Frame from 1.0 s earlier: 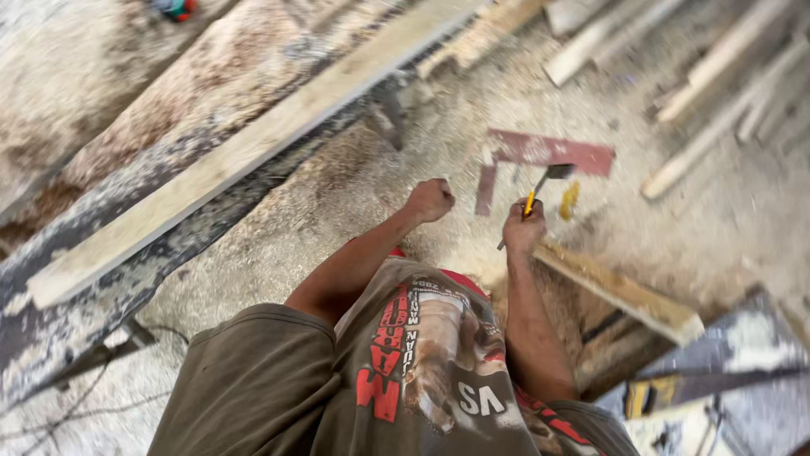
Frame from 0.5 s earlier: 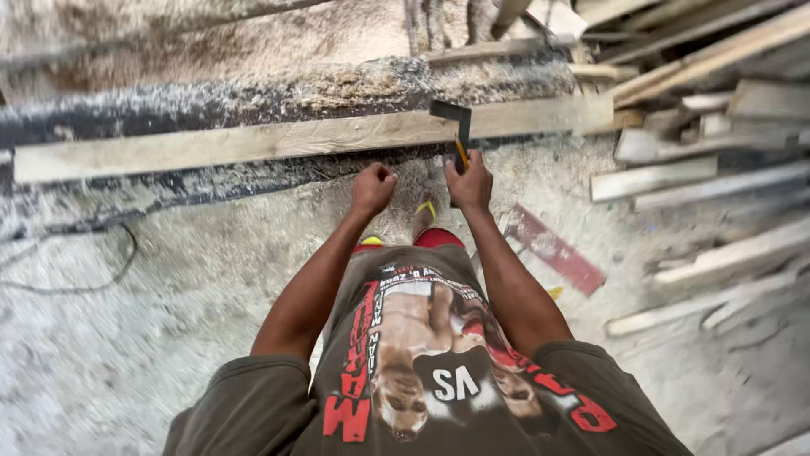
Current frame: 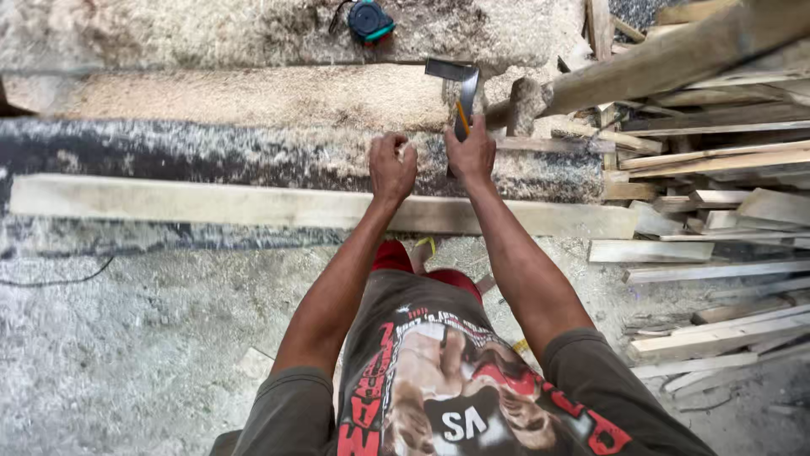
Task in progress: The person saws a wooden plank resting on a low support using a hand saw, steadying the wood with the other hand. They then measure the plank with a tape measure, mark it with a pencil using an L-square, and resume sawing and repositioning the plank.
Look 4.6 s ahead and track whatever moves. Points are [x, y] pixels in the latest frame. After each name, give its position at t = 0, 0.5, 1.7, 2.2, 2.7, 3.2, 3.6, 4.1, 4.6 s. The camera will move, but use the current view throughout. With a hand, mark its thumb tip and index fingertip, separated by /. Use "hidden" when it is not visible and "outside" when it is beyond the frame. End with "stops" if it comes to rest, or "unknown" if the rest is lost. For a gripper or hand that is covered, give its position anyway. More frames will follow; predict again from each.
metal try square with black handle: [466, 84] [453, 9] [449, 34] [449, 34] [449, 34] [449, 34] hidden hidden hidden
yellow-orange pencil: [462, 118] [461, 24] [628, 247] [601, 293] [593, 265] [507, 239] [384, 227] [349, 234] [326, 236]
teal and orange tape measure with yellow blade: [370, 22] [376, 32] [507, 216] [533, 224] [543, 227] [435, 220] [302, 213] [293, 209] [289, 210]
left hand: [416, 137]/[407, 131] [399, 34]/outside [527, 217]/[503, 205] [555, 223]/[529, 209] [554, 225]/[540, 216] [442, 210]/[433, 207] [328, 206]/[306, 193] [303, 200]/[290, 199] [300, 195]/[284, 197]
right hand: [441, 119]/[467, 108] [438, 6]/[463, 0] [624, 230]/[625, 233] [591, 280]/[585, 277] [582, 248]/[576, 244] [507, 215]/[478, 219] [351, 209]/[356, 208] [327, 215]/[333, 213] [301, 215]/[309, 214]

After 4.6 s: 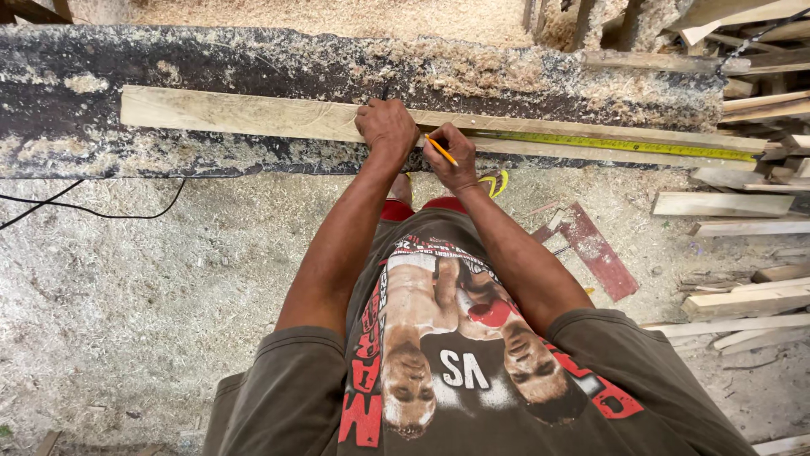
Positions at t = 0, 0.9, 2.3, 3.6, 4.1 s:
yellow-orange pencil: [442, 151] [444, 150] outside [589, 439] [561, 279]
teal and orange tape measure with yellow blade: [397, 125] [399, 127] outside outside hidden
left hand: [403, 112]/[384, 115] [407, 111]/[385, 114] outside/[533, 452] [564, 412]/[563, 399] [532, 276]/[522, 262]
right hand: [417, 127]/[425, 127] [419, 133]/[429, 132] [540, 442]/[532, 447] [599, 432]/[586, 424] [555, 277]/[551, 273]

